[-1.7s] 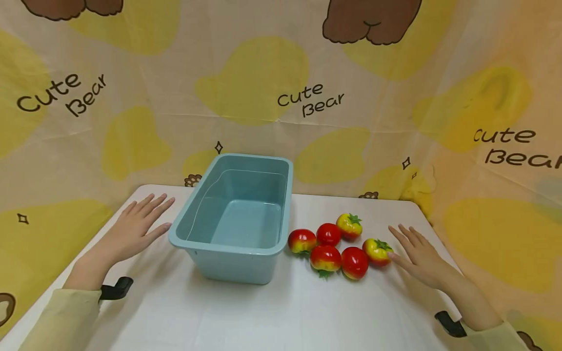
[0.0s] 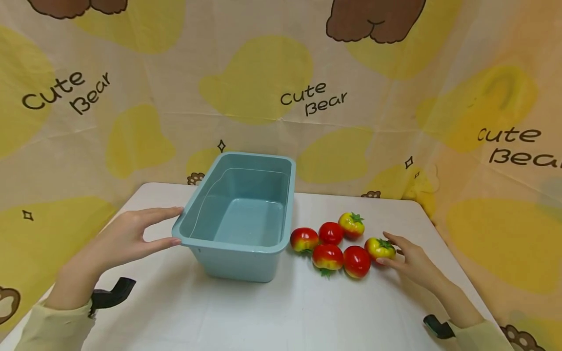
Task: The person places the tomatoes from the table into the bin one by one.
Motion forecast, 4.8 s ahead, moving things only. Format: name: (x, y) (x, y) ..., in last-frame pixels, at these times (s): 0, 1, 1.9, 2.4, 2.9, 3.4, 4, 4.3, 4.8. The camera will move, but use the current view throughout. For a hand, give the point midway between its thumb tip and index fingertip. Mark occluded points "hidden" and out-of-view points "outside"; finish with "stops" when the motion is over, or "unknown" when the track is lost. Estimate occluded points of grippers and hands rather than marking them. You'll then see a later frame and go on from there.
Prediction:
yellow-red toy tomato: (380, 251) (381, 250) (384, 244) (380, 236) (371, 228) (360, 217) (341, 206) (333, 203) (319, 198)
right hand: (379, 248) (376, 249) (380, 244) (377, 236) (368, 228) (357, 218) (337, 207) (329, 204) (315, 200)

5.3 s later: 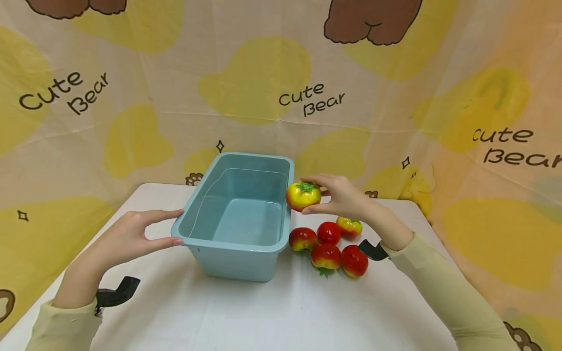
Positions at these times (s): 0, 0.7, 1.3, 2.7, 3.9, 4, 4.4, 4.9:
yellow-red toy tomato: (304, 196) (285, 193) (273, 186) hidden hidden hidden hidden hidden
right hand: (299, 197) (281, 194) (268, 186) (277, 181) (318, 195) (320, 195) (329, 201) (339, 211)

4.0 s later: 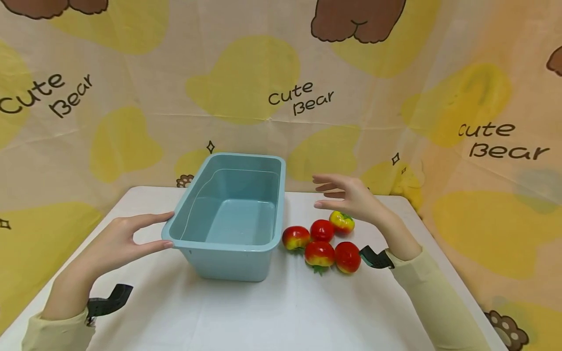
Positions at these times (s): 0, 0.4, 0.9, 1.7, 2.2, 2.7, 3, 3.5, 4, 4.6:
right hand: (310, 194) (320, 199) (330, 209) (342, 223) (347, 235) (347, 244) (346, 247) (344, 251) stops

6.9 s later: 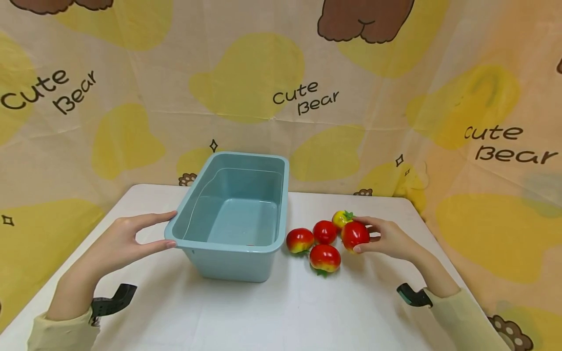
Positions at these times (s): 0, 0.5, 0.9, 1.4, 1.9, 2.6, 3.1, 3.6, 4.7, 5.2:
red-yellow toy tomato: (355, 237) (352, 228) (347, 222) (335, 212) (325, 204) (311, 193) (302, 186) (289, 182) (261, 180) (251, 178)
right hand: (351, 234) (347, 225) (342, 219) (331, 210) (321, 202) (307, 191) (298, 184) (285, 180) (257, 177) (247, 174)

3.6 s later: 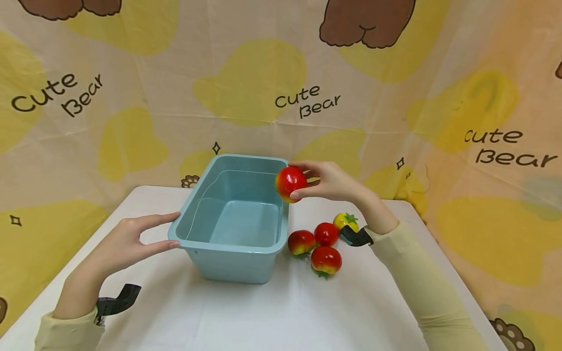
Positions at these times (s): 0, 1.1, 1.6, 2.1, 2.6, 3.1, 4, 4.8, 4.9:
red-yellow toy tomato: (291, 183) (263, 181) (253, 180) (245, 179) (266, 212) stops
right hand: (287, 181) (260, 178) (249, 175) (241, 175) (248, 176) (269, 181) (297, 193) (309, 207) (311, 209)

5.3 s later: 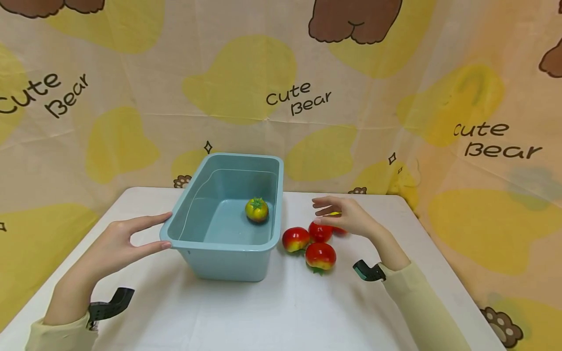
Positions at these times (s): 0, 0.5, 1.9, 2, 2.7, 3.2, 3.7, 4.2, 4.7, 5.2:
right hand: (310, 213) (319, 223) (329, 248) (328, 249) (326, 253) (323, 256) (321, 256) (322, 257) (325, 255) (330, 250)

